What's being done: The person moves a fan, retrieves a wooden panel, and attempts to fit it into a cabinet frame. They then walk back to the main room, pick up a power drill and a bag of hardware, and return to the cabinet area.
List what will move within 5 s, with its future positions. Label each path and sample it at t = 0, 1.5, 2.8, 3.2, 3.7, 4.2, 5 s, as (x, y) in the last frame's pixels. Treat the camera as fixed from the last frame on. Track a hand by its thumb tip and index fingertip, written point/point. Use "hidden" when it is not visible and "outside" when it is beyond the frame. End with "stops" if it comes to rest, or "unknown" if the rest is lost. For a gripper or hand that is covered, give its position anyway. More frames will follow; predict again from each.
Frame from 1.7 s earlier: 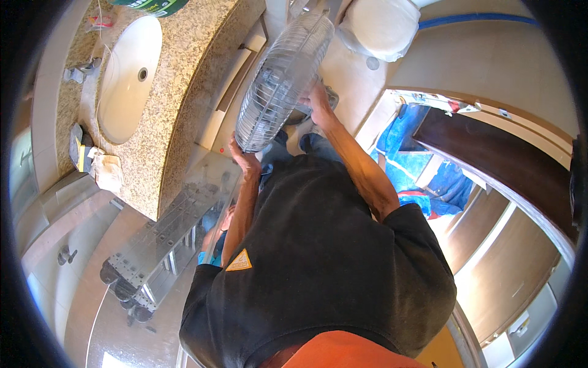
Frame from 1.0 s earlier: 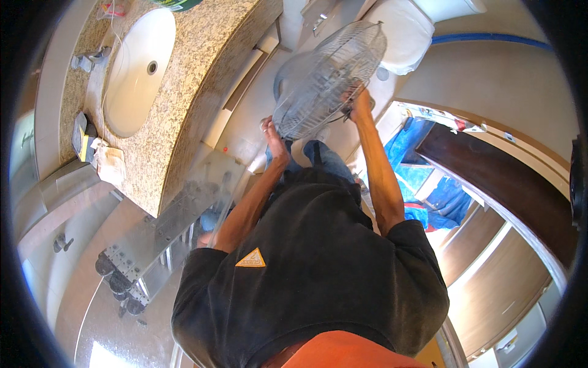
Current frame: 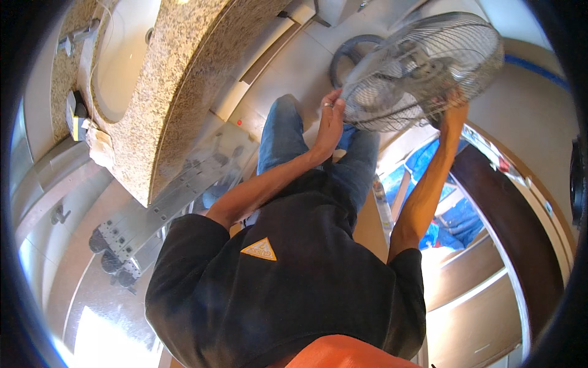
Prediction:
metal pedestal fan: (421, 75) (398, 76) stops
brown and white cabinet door panel: (264, 40) (251, 45) (255, 54) stops
dark wooden strips: hidden hidden (259, 43) (260, 36) (270, 37) (252, 46) (284, 37)
left hand: (338, 101)/(342, 93) (235, 71)/(234, 78) (265, 98)/(265, 95) (237, 98)/(242, 96) (235, 102)/(237, 99) (236, 103)/(238, 101) (256, 91)/(259, 88)
right hand: (449, 86)/(444, 82) (378, 101)/(383, 102) (275, 42)/(277, 19) (275, 38)/(278, 17) (274, 35)/(279, 19) (264, 44)/(259, 33) (291, 34)/(296, 24)

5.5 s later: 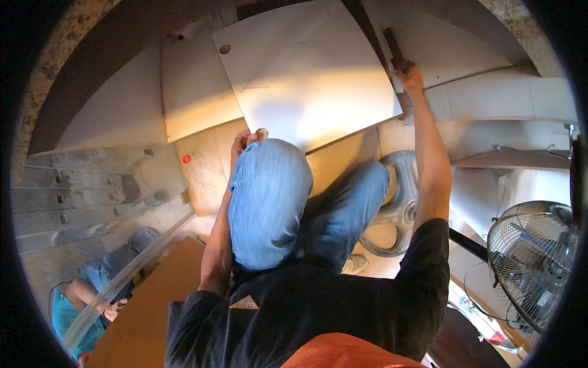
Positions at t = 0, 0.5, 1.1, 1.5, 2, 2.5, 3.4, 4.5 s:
brown and white cabinet door panel: (308, 74) (305, 78) (313, 75) (351, 65) (378, 51) (354, 40) (300, 84) (311, 75)
dark wooden strips: (401, 69) (393, 58) (413, 97) stops
left hand: (255, 134)/(256, 133) (254, 131)/(255, 132) (258, 125)/(264, 127) (278, 92)/(291, 83) (269, 63)/(271, 56) (242, 70)/(239, 61) (141, 123)/(126, 112) (253, 131)/(234, 69)
right hand: (395, 71)/(405, 63) (401, 80)/(408, 71) (336, 145)/(325, 121) (382, 117)/(375, 104) (432, 129)/(460, 123) (453, 154)/(505, 141) (414, 121)/(413, 109) (392, 124)/(379, 113)

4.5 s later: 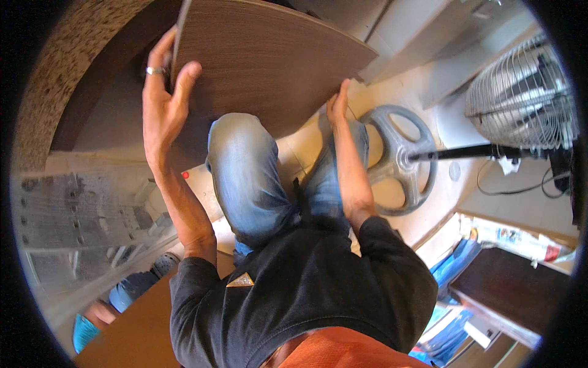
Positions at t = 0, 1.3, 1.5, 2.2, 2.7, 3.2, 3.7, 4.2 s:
brown and white cabinet door panel: (262, 66) (242, 59) (240, 57) (240, 45) (237, 57) stops
left hand: (196, 70)/(182, 47) outside outside outside outside outside outside outside
right hand: (346, 81)/(336, 80) (282, 88)/(269, 92) (280, 88)/(270, 92) (282, 89)/(275, 91) (275, 90)/(272, 92) (273, 91)/(276, 95) stops

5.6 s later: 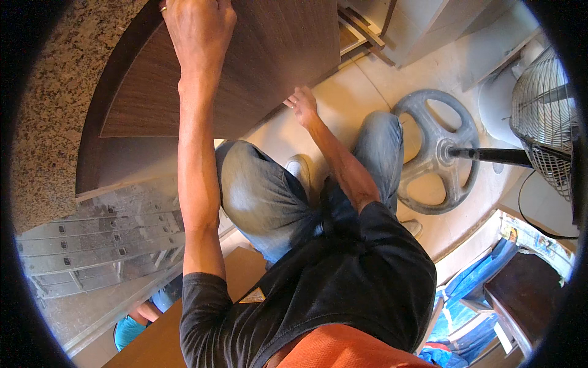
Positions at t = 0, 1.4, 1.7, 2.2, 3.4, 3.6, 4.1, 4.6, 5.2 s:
brown and white cabinet door panel: (237, 66) (239, 62) (237, 58) (238, 57) (226, 93) (226, 101) (264, 87) (217, 97) (221, 139)
left hand: outside outside outside outside (142, 145)/(130, 135) (143, 162)/(131, 155) (193, 106)/(174, 87) (218, 93)/(196, 84) (254, 127)/(235, 111)
right hand: (295, 89)/(298, 86) (295, 94)/(302, 96) (300, 89)/(303, 91) (301, 89)/(305, 89) (314, 109)/(317, 102) (315, 111)/(317, 105) (334, 108)/(336, 110) (379, 74)/(383, 66) (372, 51)/(368, 83)

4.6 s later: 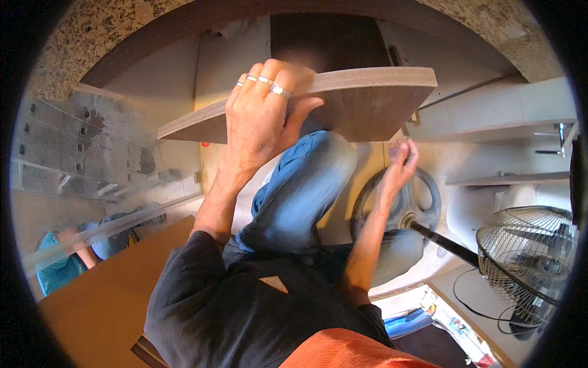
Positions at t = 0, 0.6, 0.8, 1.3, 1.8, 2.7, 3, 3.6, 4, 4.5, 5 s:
brown and white cabinet door panel: (317, 103) (289, 136) (281, 148) (309, 157) (316, 205) outside outside outside outside outside outside
left hand: (319, 100)/(305, 77) (324, 146)/(320, 124) (313, 159)/(311, 138) (308, 197)/(326, 175) (262, 215)/(304, 202) outside outside (464, 325)/(461, 323) (469, 343)/(464, 341) outside outside
right hand: (405, 147)/(409, 142) (437, 157)/(404, 158) (428, 167)/(383, 176) (344, 171)/(337, 172) (345, 222)/(339, 226) outside outside outside outside outside outside

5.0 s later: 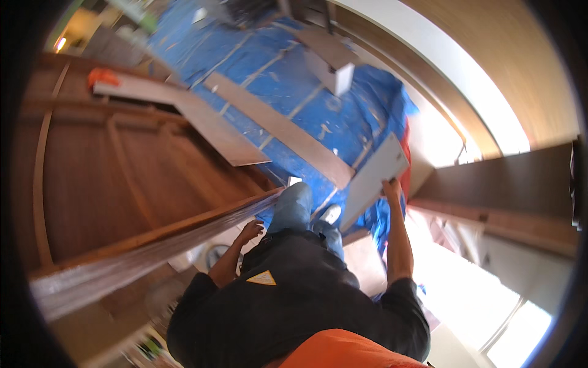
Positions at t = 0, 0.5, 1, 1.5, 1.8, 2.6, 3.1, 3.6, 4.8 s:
brown and white cabinet door panel: (373, 180) (371, 158) (323, 101) (280, 38) (286, 2) (346, 13) (348, 15) (360, 11) hidden
left hand: (261, 228)/(262, 223) (284, 200)/(285, 196) (243, 117)/(245, 115) (249, 49)/(250, 50) (264, 25)/(269, 27) (313, 17)/(314, 30) (322, 17)/(325, 28) (349, 29)/(346, 35) (185, 10)/(190, 14)
right hand: (383, 180)/(384, 181) (382, 158)/(384, 151) (338, 118)/(344, 115) (296, 39)/(304, 35) outside outside outside outside (205, 22)/(207, 20)

